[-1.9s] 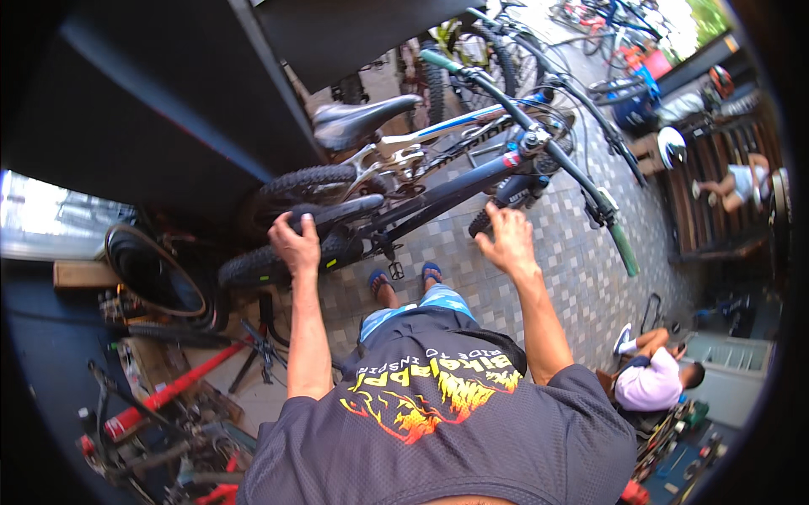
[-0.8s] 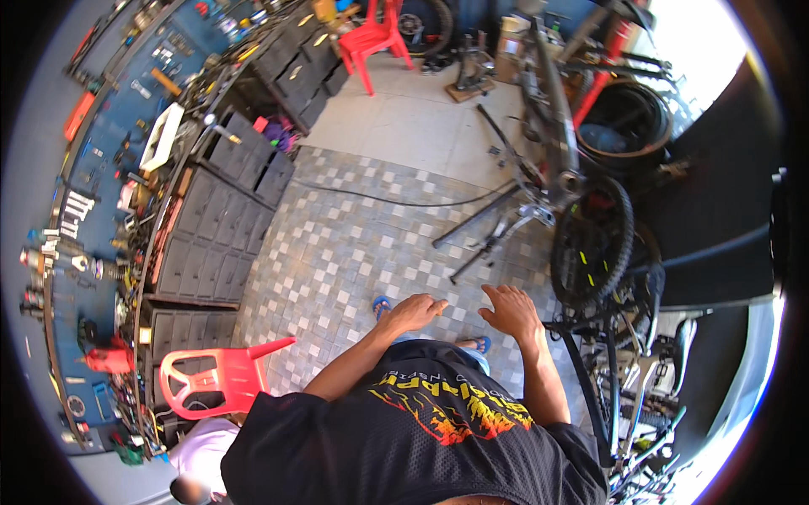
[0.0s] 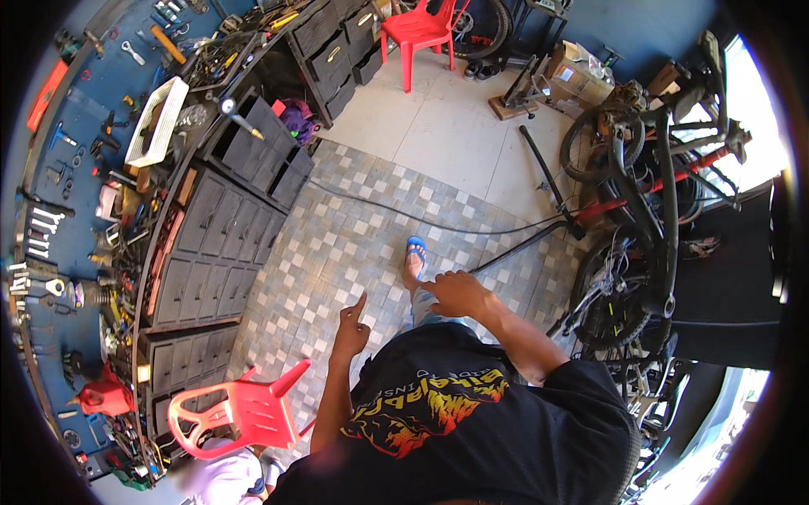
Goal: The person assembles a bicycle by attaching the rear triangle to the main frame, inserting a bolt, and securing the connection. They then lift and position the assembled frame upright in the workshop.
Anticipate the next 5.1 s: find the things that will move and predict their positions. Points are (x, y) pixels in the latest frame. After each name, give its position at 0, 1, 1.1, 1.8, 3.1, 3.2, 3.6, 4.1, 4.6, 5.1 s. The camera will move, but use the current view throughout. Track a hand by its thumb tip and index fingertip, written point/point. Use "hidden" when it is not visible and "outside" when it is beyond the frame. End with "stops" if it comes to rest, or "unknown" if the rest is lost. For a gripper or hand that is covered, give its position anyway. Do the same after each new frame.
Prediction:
dark forked metal bracket: hidden hidden hidden hidden outside (384, 2) (389, 16) (388, 6) hidden hidden
left hand: (366, 321)/(365, 302) (347, 156)/(342, 148) (347, 137)/(343, 130) (388, 69)/(382, 73) (367, 84)/(364, 92) (374, 79)/(372, 87) (406, 54)/(403, 62) (390, 45)/(387, 53) (404, 48)/(402, 56) (396, 51)/(394, 60)
right hand: (435, 310)/(424, 289) (418, 95)/(418, 88) (420, 80)/(421, 74) (454, 26)/(452, 24) outside outside (386, 18)/(399, 19) (393, 3)/(395, 2) outside/(375, 4) (384, 5)/(388, 6)

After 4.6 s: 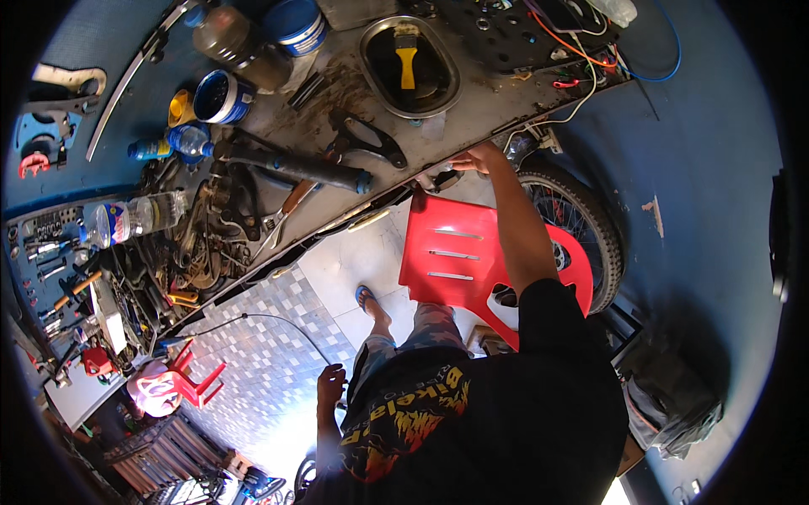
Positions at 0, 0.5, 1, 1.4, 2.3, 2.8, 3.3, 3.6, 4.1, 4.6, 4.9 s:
long dark metal frame stay: hidden hidden (205, 217) (205, 217) (205, 217) (195, 220) (188, 221) (182, 221) stops
left hand: (343, 370)/(340, 365) (339, 356)/(337, 350) (293, 343)/(289, 336) (245, 349)/(240, 341) (233, 277)/(221, 263) (207, 288)/(197, 273) (193, 283)/(186, 266) (181, 280)/(176, 265) (169, 268)/(165, 254) stops
right hand: (449, 139)/(446, 145) (442, 188)/(465, 167) (325, 330)/(318, 301) (272, 338)/(262, 316) (259, 234)/(244, 219) (252, 218)/(245, 204) (245, 216)/(240, 198) (247, 221)/(241, 205) (234, 233)/(223, 220) (232, 243)/(219, 235) (209, 226)/(199, 212)

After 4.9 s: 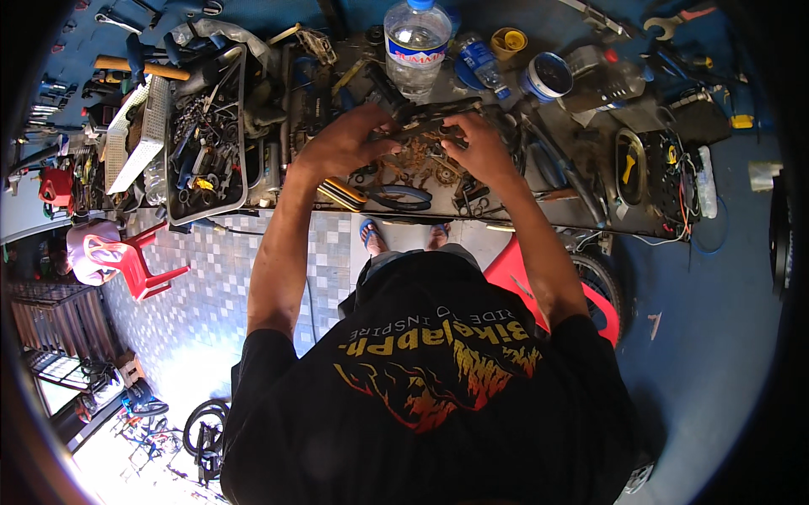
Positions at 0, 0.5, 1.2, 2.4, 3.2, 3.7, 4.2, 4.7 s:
black curved rocker link: (511, 150) (511, 150) (511, 150) (511, 150) (510, 157) (536, 166) (518, 168) (515, 172)
long dark metal frame stay: (432, 114) (435, 114) (448, 113) (465, 112) (499, 118) stops
left hand: (396, 148)/(395, 130) (396, 148)/(394, 128) (393, 153)/(389, 134) (400, 189)/(401, 163) (441, 198)/(448, 173) (463, 166)/(474, 156) (461, 138)/(462, 125) (451, 133)/(454, 123)
right hand: (444, 146)/(445, 125) (449, 138)/(458, 129) (487, 205)/(477, 182) (495, 223)/(490, 207) (499, 183)/(515, 160) (557, 182)/(565, 167) (545, 184)/(547, 171) (543, 192)/(545, 181)

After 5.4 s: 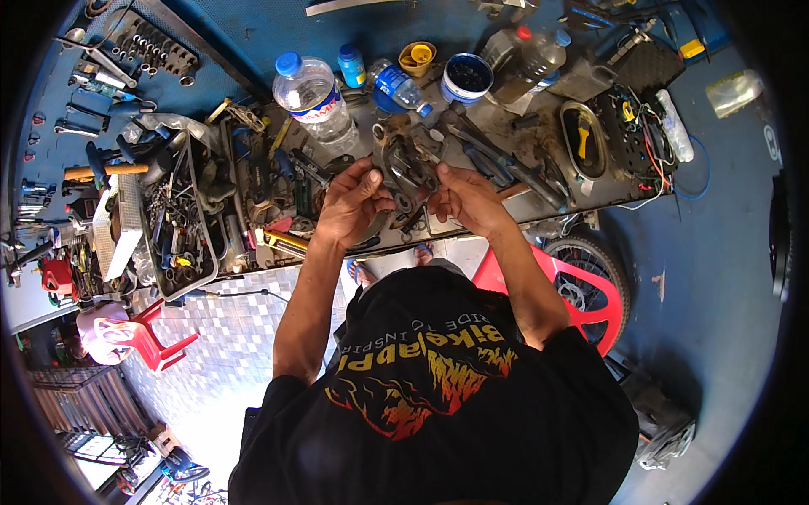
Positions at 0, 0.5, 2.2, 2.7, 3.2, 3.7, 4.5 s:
black curved rocker link: (415, 168) (422, 169) (424, 176) (424, 173) (414, 191) (409, 194) (408, 198)
left hand: (374, 173)/(379, 161) (383, 170)/(387, 164) (394, 183)/(389, 164) (398, 179)/(396, 163) (384, 174)/(379, 170) (383, 178)/(379, 176) (386, 182)/(381, 175)
right hand: (445, 161)/(423, 178) (446, 167)/(427, 182) (416, 189)/(415, 204) (419, 194)/(426, 211) (421, 202)/(418, 178) (411, 211)/(407, 189) (411, 217)/(407, 192)

